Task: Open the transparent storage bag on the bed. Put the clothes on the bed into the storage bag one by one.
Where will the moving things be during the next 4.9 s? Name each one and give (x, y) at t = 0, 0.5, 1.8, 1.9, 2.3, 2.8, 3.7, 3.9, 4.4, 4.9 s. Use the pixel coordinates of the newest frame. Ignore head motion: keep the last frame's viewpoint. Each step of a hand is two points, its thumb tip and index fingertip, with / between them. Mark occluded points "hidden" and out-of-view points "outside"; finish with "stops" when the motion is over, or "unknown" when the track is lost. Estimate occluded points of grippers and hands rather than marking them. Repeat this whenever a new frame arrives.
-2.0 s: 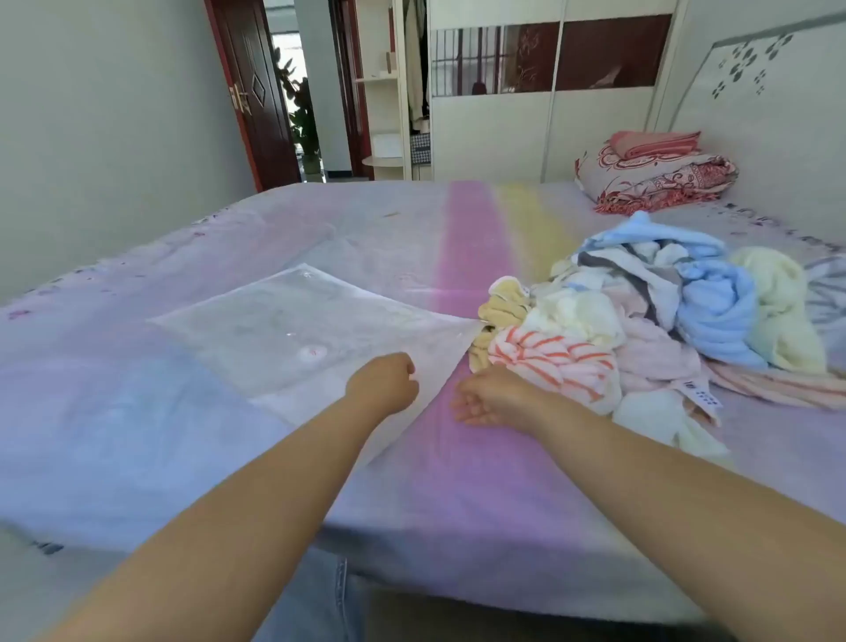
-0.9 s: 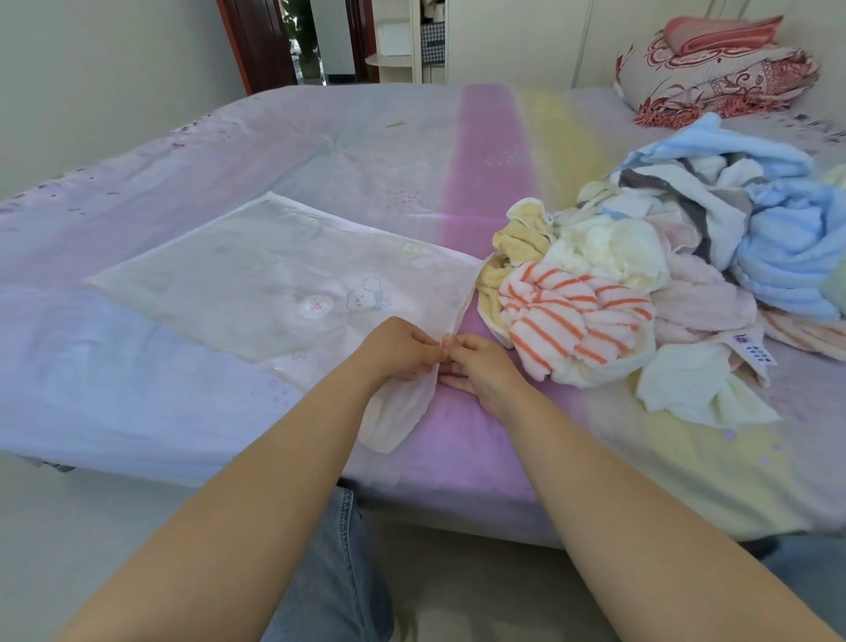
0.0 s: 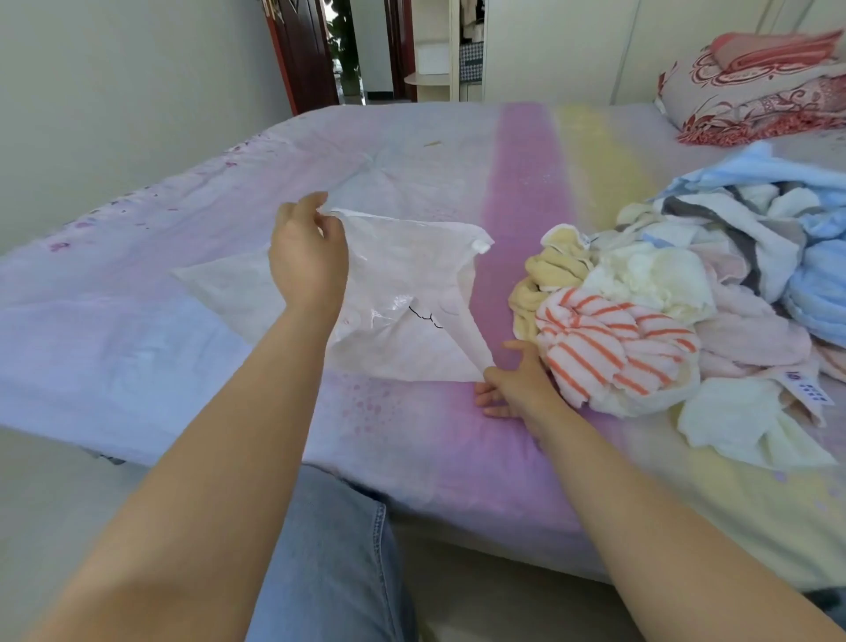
transparent plastic storage bag: (364, 298) (373, 293) (354, 308) (348, 306) (349, 303) (336, 297) (354, 306) (354, 307) (354, 307) (344, 302)
orange and white striped towel: (616, 344) (616, 344) (702, 226) (621, 252) (483, 375) (428, 344) (414, 259) stops
cream cloth: (650, 398) (650, 398) (650, 398) (650, 398) (650, 398) (650, 398) (611, 378) (535, 384) (494, 394) (457, 353)
left hand: (319, 219)/(326, 204) (377, 227)/(393, 214) (442, 283)/(448, 265) (437, 276)/(445, 257) (439, 280)/(447, 263) (415, 284)/(429, 263) (445, 293)/(457, 278) (444, 295)/(458, 281) (438, 292)/(449, 277) (430, 298)/(441, 292)
right hand: (487, 373)/(498, 350) (493, 295)/(486, 282) (668, 268)/(740, 238) (592, 280)/(666, 242) (485, 426)/(503, 340) (427, 337)/(411, 306) (569, 390)/(588, 387) (504, 363)/(511, 349) (497, 443)/(514, 365) (416, 363)/(455, 316)

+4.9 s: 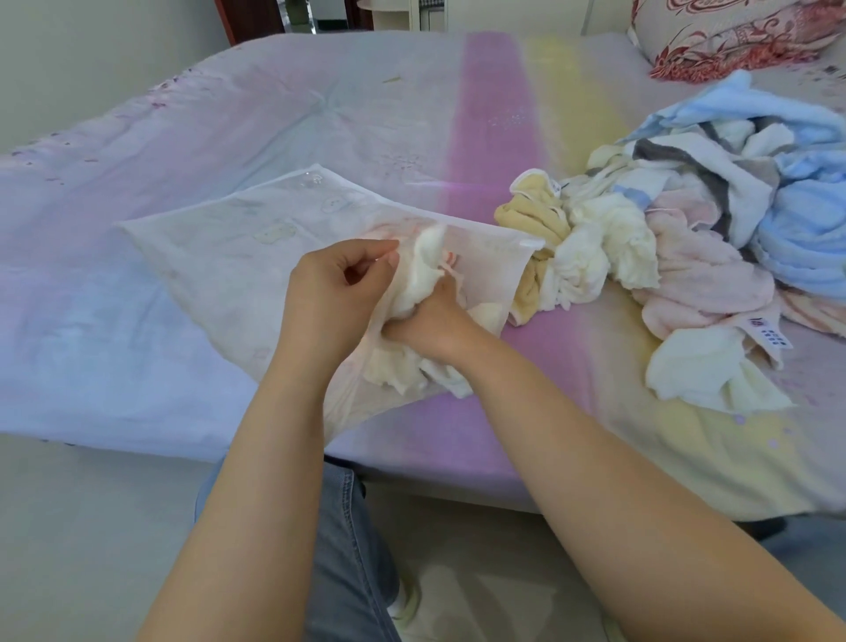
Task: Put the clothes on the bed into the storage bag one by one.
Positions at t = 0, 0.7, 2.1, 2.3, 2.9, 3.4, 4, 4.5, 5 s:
transparent plastic storage bag: (291, 265) (286, 255) (325, 272) (350, 270) (364, 267) (352, 264) (327, 278) (330, 276) (362, 280)
cream cloth: (420, 318) (411, 327) (314, 251) stops
small cream cloth: (601, 248) (601, 248) (601, 248) (601, 248) (521, 345) (519, 335) (395, 310) (392, 258) (462, 276)
white towel: (711, 371) (711, 371) (711, 371) (711, 371) (711, 371) (711, 371) (711, 371) (711, 371) (674, 364)
left hand: (387, 257)/(400, 250) (364, 252)/(381, 238) (340, 222)/(358, 221) (354, 228)/(361, 242) (379, 233)/(388, 240) (368, 254)/(345, 276) (356, 258)/(353, 274) (347, 242)/(351, 264) (443, 267)/(440, 286)
right hand: (378, 329)/(420, 275) (419, 354)/(421, 319) (429, 330)/(406, 313) (553, 292)/(562, 254) (496, 339)/(510, 329) (513, 323)/(515, 327) (423, 334)/(418, 305) (402, 316)/(395, 278) (653, 379)/(701, 350)

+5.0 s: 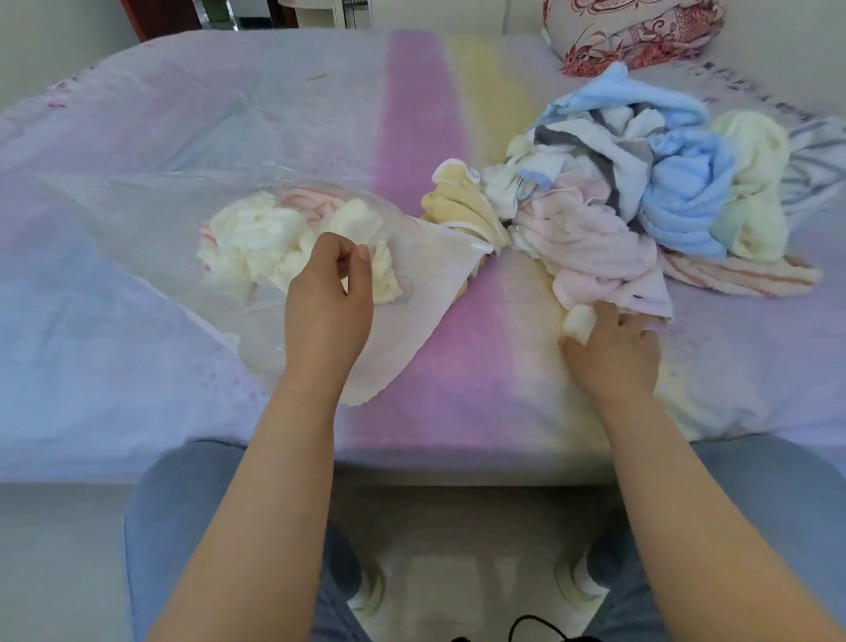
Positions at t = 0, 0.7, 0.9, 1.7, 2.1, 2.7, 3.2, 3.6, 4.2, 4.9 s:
transparent plastic storage bag: (278, 265) (275, 259) (266, 258) (232, 249) (243, 258) (247, 270) (238, 260) stops
pale pink towel: (592, 249) (521, 263) (511, 292) (412, 298) (395, 317) (381, 326) (356, 281) (357, 310) (337, 316) (342, 291)
white towel: (582, 324) (460, 317) stops
left hand: (357, 247)/(357, 267) (346, 248)/(344, 270) (343, 243)/(342, 266) (296, 230)/(301, 257) (309, 249)/(311, 272) (313, 258)/(316, 277) (314, 247)/(329, 274) (308, 237)/(306, 272) (300, 240)/(306, 274) (312, 244)/(317, 278)
right hand: (568, 341)/(605, 311) (451, 296)/(466, 260) (500, 285)/(521, 255) (336, 269)/(376, 263) (500, 306)/(495, 249) (334, 400)/(342, 319) (368, 259)/(374, 241) (338, 347)/(376, 290) (328, 351)/(336, 298) (306, 319)/(323, 295)

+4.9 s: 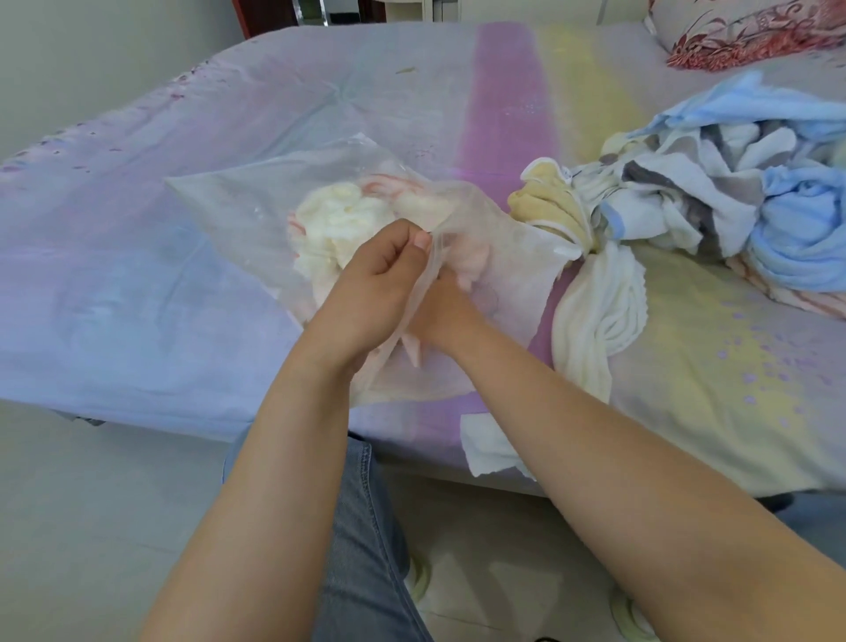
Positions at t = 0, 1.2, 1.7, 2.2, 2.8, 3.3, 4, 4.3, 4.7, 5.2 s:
transparent plastic storage bag: (350, 245) (365, 249) (370, 255) (375, 256) (391, 233) (395, 254) (393, 254) (402, 257) (391, 250) (382, 255)
pale pink towel: (430, 285) (389, 225) stops
white towel: (592, 338) (580, 296) (467, 343) (448, 317) (434, 268) (456, 265) stops
yellow cloth with white trim: (551, 205) (551, 205) (551, 205) (551, 205) (551, 205) (551, 205) (597, 298) (650, 362) (466, 319) (469, 311)
left hand: (421, 236)/(424, 270) (431, 207)/(427, 242) (433, 210)/(428, 244) (430, 230)/(418, 270) (407, 223)/(426, 248) (429, 226)/(434, 248) (442, 287)/(429, 209) (454, 265)/(448, 201) (440, 255)/(449, 203) (402, 316)/(441, 229)
right hand: (392, 309)/(407, 286) (533, 250)/(617, 190) (448, 407)/(457, 318) (439, 349)/(432, 308) (371, 314)/(379, 269) (587, 283)/(598, 262) (593, 323)/(594, 304) (652, 338)/(664, 294) (446, 299)/(501, 253) (443, 383)/(437, 321)

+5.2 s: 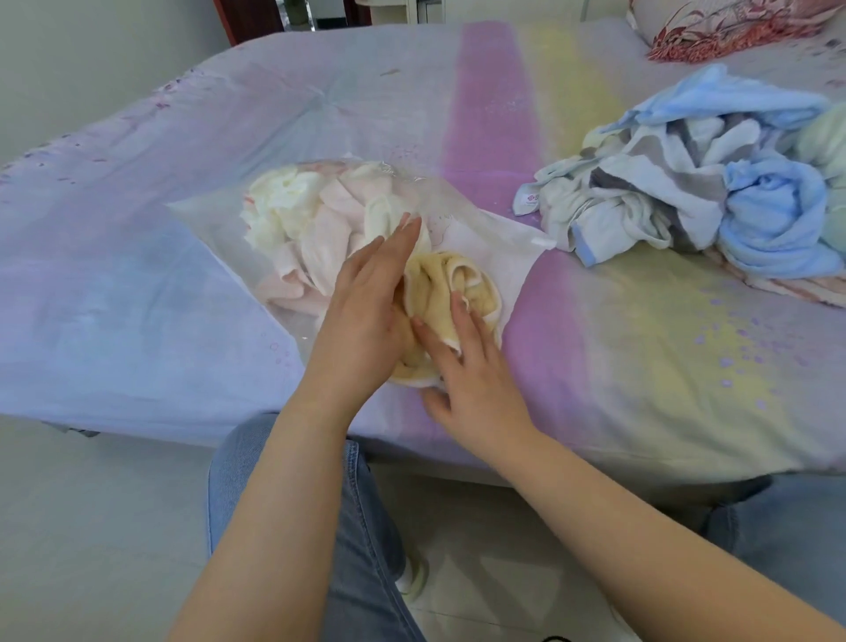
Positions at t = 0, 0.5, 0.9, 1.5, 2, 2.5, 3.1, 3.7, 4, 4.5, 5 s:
transparent plastic storage bag: (354, 252) (353, 250) (348, 238) (369, 235) (364, 229) (361, 234) (358, 234) (353, 220) (351, 225) (356, 229) (350, 241)
yellow cloth with white trim: (443, 304) (431, 276) (387, 227) (408, 212) stops
grey and white striped towel: (671, 176) (671, 176) (671, 176) (667, 163) (623, 224) (550, 317) (556, 306) (539, 354) (531, 279) (497, 342) (444, 276)
left hand: (377, 312)/(412, 224) (382, 300)/(411, 211) (384, 295)/(402, 203) (455, 274)/(461, 199) (452, 264)/(451, 194) (446, 270)/(446, 204) (454, 261)/(444, 196) (431, 199)/(450, 188) (441, 201)/(449, 190) (453, 214)/(449, 196) (413, 255)/(417, 195)
right hand: (424, 378)/(415, 316) (421, 337)/(429, 288) (389, 287)/(373, 273) (629, 213)/(631, 170) (581, 264)/(579, 239) (525, 364)/(574, 273) (582, 295)/(594, 298) (513, 331)/(489, 298) (538, 266)/(555, 266) (424, 360)/(452, 300) (440, 301)/(456, 243)

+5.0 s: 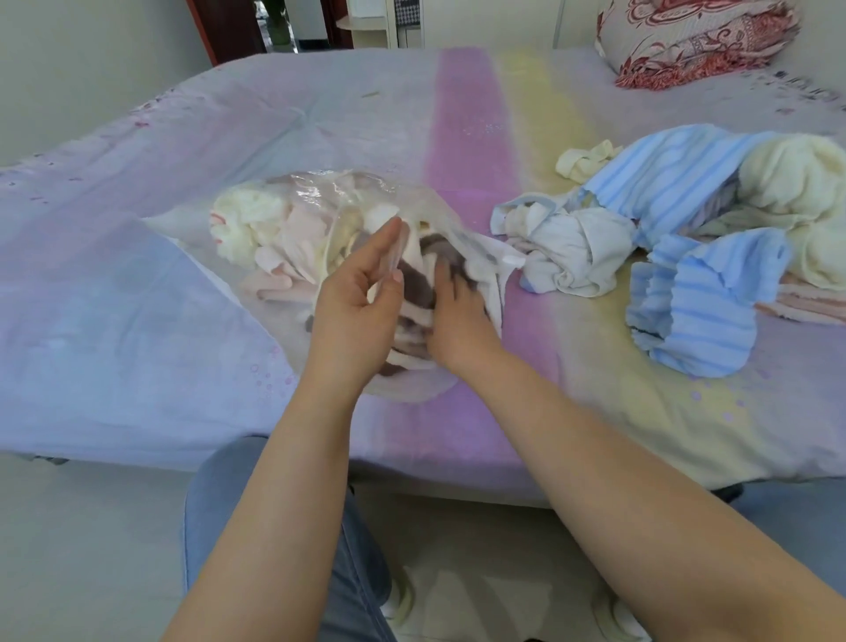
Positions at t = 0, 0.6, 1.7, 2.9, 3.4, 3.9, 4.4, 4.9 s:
transparent plastic storage bag: (330, 265) (329, 257) (354, 263) (337, 260) (337, 258) (339, 260) stops
grey and white striped towel: (423, 298) (316, 276) (305, 281) stops
blue striped cloth: (701, 299) (701, 299) (626, 310) (421, 346) (427, 369) (406, 304) (411, 302) (423, 302)
left hand: (392, 277)/(395, 220) (388, 283)/(406, 227) (428, 284)/(437, 239) (397, 307)/(404, 240) (398, 310)/(411, 232) (381, 305)/(394, 224) (380, 297)/(391, 217) (395, 294)/(407, 219)
right hand: (421, 320)/(436, 263) (365, 323)/(367, 295) (618, 327)/(642, 288) (409, 329)/(430, 265) (404, 344)/(405, 324) (404, 341)/(420, 292) (386, 338)/(393, 293) (408, 368)/(428, 305)

